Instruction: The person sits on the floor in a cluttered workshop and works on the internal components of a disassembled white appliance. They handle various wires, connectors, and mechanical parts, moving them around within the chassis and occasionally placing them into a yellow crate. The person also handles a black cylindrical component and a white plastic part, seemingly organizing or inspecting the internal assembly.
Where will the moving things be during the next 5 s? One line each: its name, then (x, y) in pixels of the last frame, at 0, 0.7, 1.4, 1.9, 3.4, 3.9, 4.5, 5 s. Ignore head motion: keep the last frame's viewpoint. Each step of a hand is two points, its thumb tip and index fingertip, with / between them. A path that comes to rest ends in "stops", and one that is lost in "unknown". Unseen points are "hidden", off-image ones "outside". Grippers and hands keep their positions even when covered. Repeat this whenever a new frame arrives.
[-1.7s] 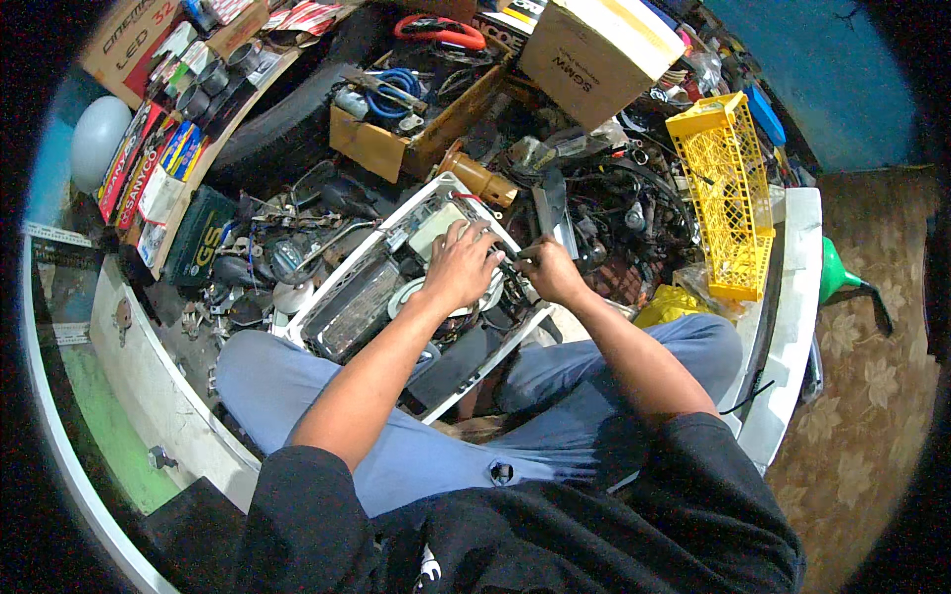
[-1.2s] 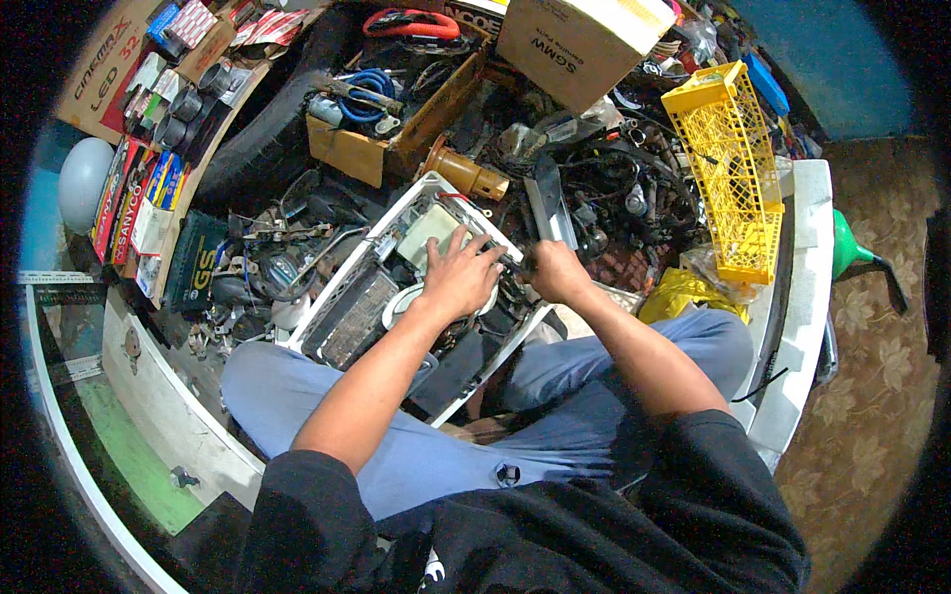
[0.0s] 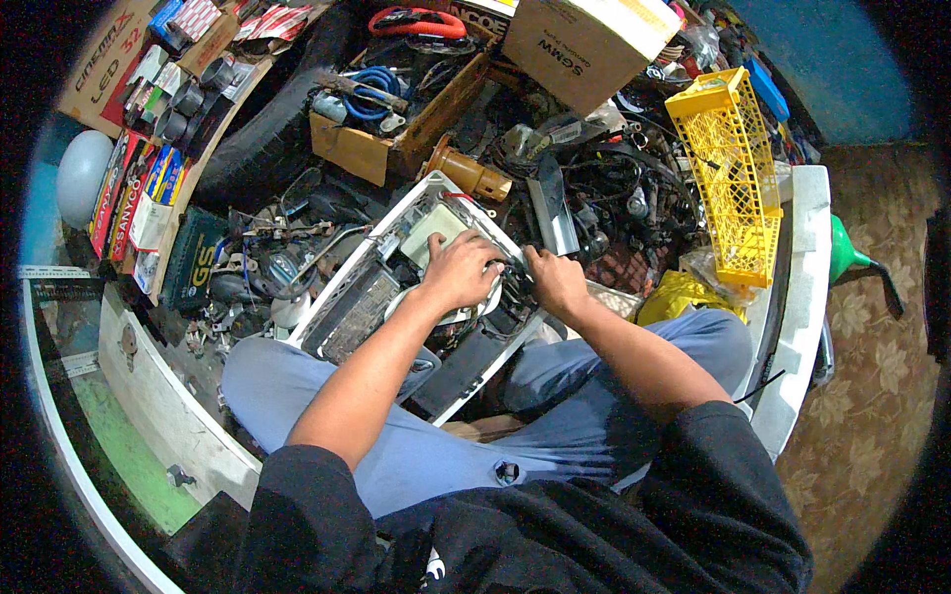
long metal latch linkage: hidden hidden hidden (309, 279) (277, 164) (395, 131) (284, 204) (301, 218)
left hand: (500, 272)/(498, 260) (483, 250)/(490, 234) (330, 283)/(323, 272) (306, 305)/(280, 296) (285, 232)/(253, 225) (360, 202)/(369, 198) (250, 271)/(236, 263) (238, 251)/(236, 218)
right hand: (538, 271)/(534, 257) (528, 255)/(526, 241) (377, 232)/(377, 208) (327, 268)/(323, 247) (295, 148)/(289, 139) (449, 120)/(450, 112) (351, 138)/(351, 135) (335, 160)/(334, 159)

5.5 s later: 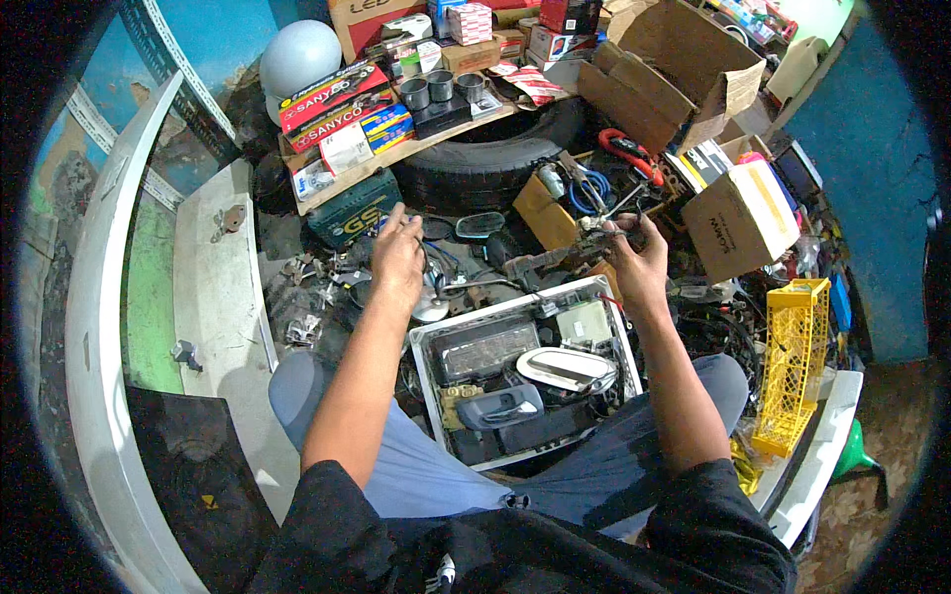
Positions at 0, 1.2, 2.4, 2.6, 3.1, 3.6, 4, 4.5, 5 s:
long metal latch linkage: (580, 248) (569, 340) (573, 347) (572, 346) (572, 345) (579, 343) (576, 346) (581, 331) (566, 315)
left hand: (418, 216)/(402, 205) (530, 325)/(533, 314) (549, 341)/(534, 322) (549, 340)/(533, 320) (546, 347)/(535, 321) (554, 337)/(537, 307) (553, 337)/(526, 294) (544, 327)/(527, 292) (481, 317)/(466, 305)
right hand: (606, 223)/(613, 222) (602, 357)/(612, 350) (591, 375)/(601, 343) (602, 368)/(607, 347) (604, 364)/(605, 365) (602, 354)/(614, 341) (616, 350)/(617, 347) (617, 332)/(616, 326) (561, 313)/(572, 290)

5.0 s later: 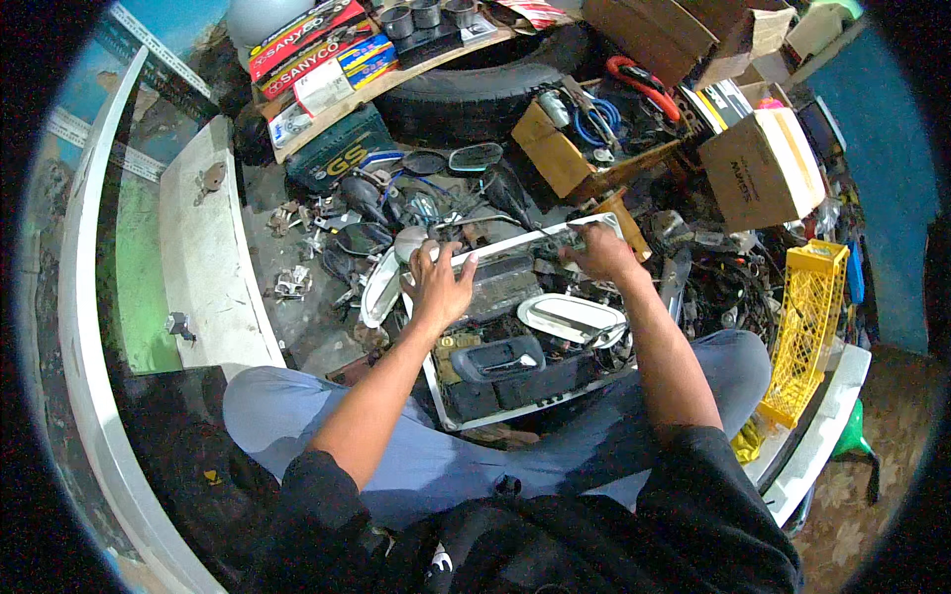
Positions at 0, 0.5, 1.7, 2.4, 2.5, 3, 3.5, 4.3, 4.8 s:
black door lock mechanism: hidden hidden hidden hidden hidden (317, 221) (322, 228) (370, 184) (575, 233)
small round mirror: hidden hidden hidden (336, 202) (341, 196) (292, 184) (292, 184) (292, 184) hidden
left hand: (473, 260)/(457, 246) (479, 297)/(462, 262) (315, 246)/(318, 254) (316, 242)/(327, 246) (319, 243)/(329, 246) (328, 235)/(340, 239) (310, 254)/(320, 260) (365, 181)/(370, 184) (559, 240)/(564, 208)
right hand: (562, 254)/(574, 228) (532, 285)/(537, 242) (348, 205)/(349, 179) (331, 204)/(348, 192) (336, 192)/(357, 189) (362, 199)/(367, 190) (348, 233)/(343, 207) (409, 190)/(421, 164) (614, 229)/(613, 223)

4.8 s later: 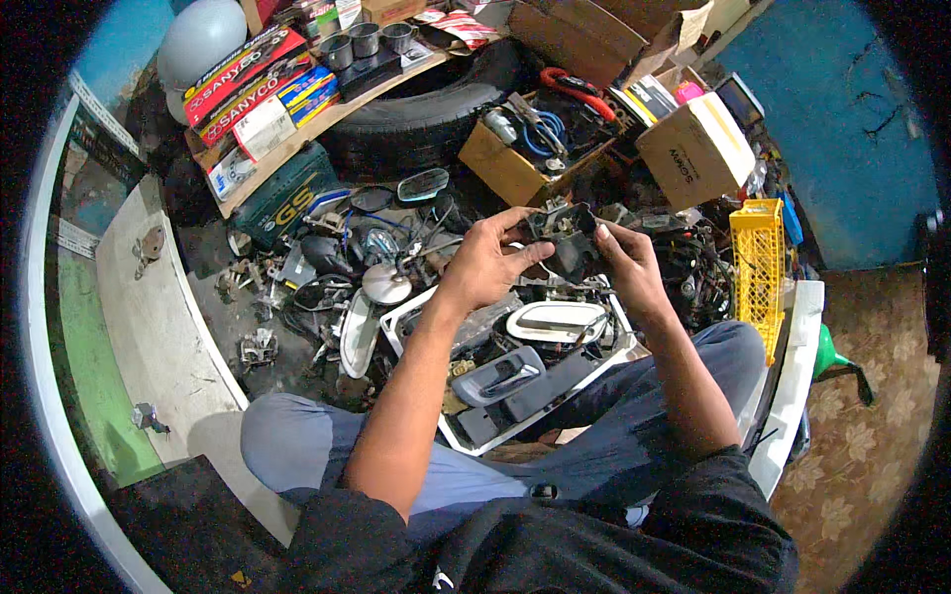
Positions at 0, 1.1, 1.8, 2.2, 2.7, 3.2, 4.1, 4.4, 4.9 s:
white plastic crate of car parts: (513, 349) (513, 349) (513, 349) (513, 349) (503, 329) (495, 327) (501, 331) (500, 324) (496, 310)
black door lock mechanism: (565, 241) (481, 334) (467, 349) (466, 341) stops
left hand: (553, 250)/(548, 219) (473, 354)/(439, 344) (446, 358)/(437, 347) (455, 356)/(427, 338) (385, 324)/(361, 345) (360, 340)/(384, 352) (375, 341)/(392, 366) (371, 330)/(391, 352) (351, 313)/(383, 348)
right hand: (594, 230)/(586, 225) (483, 346)/(470, 325) (484, 352)/(461, 328) (488, 350)/(464, 323) (600, 239)/(612, 251) (597, 240)/(584, 263) (581, 260)/(574, 271) (578, 244)/(573, 248) (596, 196)/(577, 208)

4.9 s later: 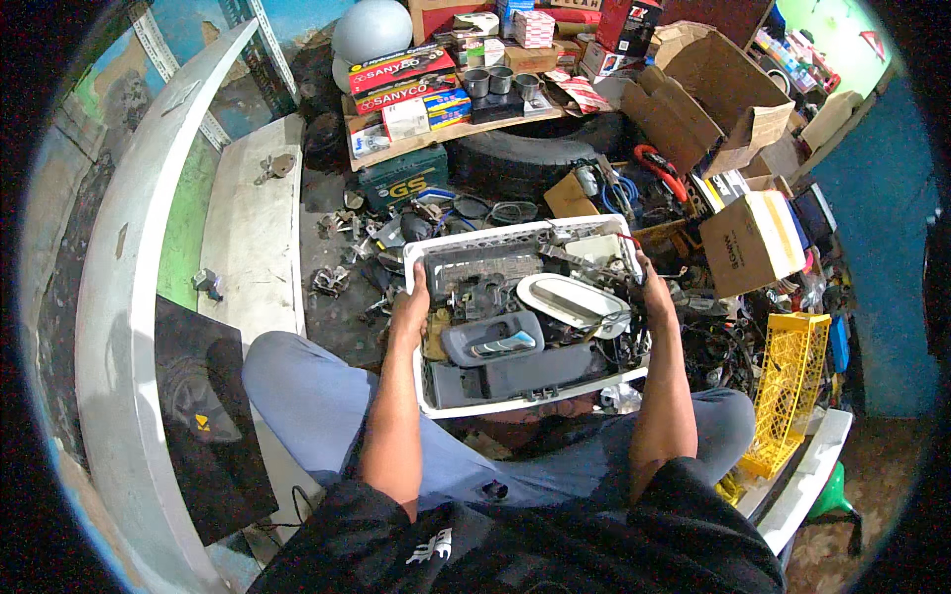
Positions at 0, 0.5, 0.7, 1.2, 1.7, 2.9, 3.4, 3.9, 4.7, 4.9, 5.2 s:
white plastic crate of car parts: (526, 315) (536, 296) (544, 298) (427, 309) (347, 311) (309, 318) (331, 319) (315, 306) (279, 278) (281, 270) (283, 272)
left hand: (417, 264)/(428, 307) (427, 239)/(420, 269) (428, 244)/(422, 270) (326, 298)/(329, 313) (280, 346)/(288, 355) (271, 377)/(287, 397) (279, 382)/(294, 404) (266, 363)/(276, 385) (259, 352)/(276, 355) (261, 351)/(273, 348) (272, 358)/(272, 357)
right hand: (641, 254)/(627, 265) (672, 258)/(680, 249) (691, 252)/(691, 244) (550, 195)/(555, 218) (399, 187)/(419, 200) (324, 189)/(333, 178) (352, 191)/(375, 177) (373, 268)/(381, 276) (322, 264)/(342, 250) (326, 257)/(345, 242) (326, 256)/(345, 244)

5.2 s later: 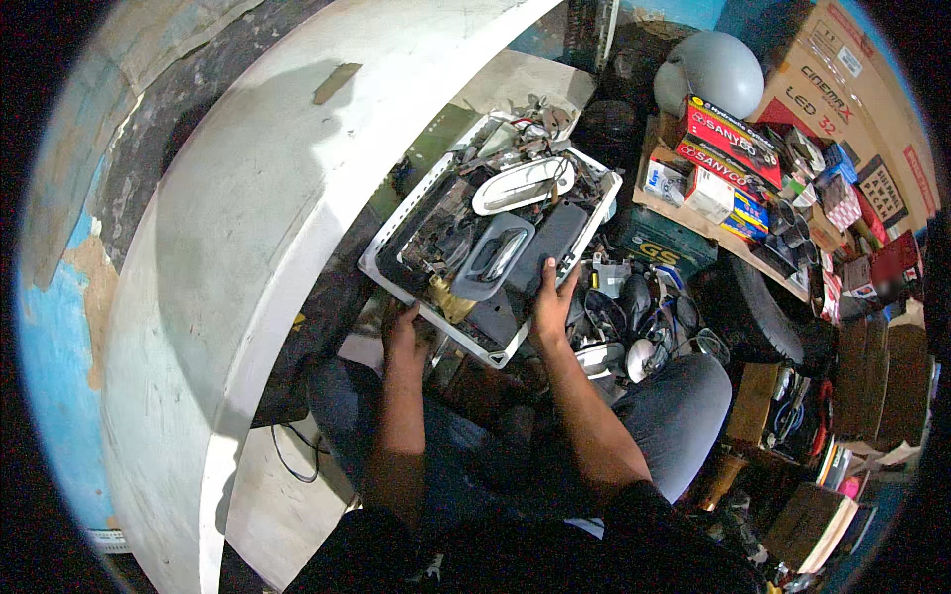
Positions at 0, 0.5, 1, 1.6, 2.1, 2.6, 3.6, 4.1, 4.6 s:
white plastic crate of car parts: (493, 235) (480, 218) (513, 164) (505, 150) (504, 139) (493, 130) (512, 124) stops
left hand: (413, 298)/(410, 290) (447, 294)/(425, 289) (494, 219)/(453, 222) (470, 197)/(442, 186) (452, 173)/(454, 177) (453, 168)/(425, 174) (463, 254)/(467, 228) (616, 278)/(631, 252) (757, 362)/(769, 344)
right hand: (551, 261)/(569, 256) (547, 231)/(568, 227) (574, 162)/(592, 164) (558, 142)/(580, 143) (544, 133)/(582, 146) (524, 122)/(566, 130) (637, 118)/(643, 114) (788, 284)/(795, 274) (859, 434)/(864, 426)

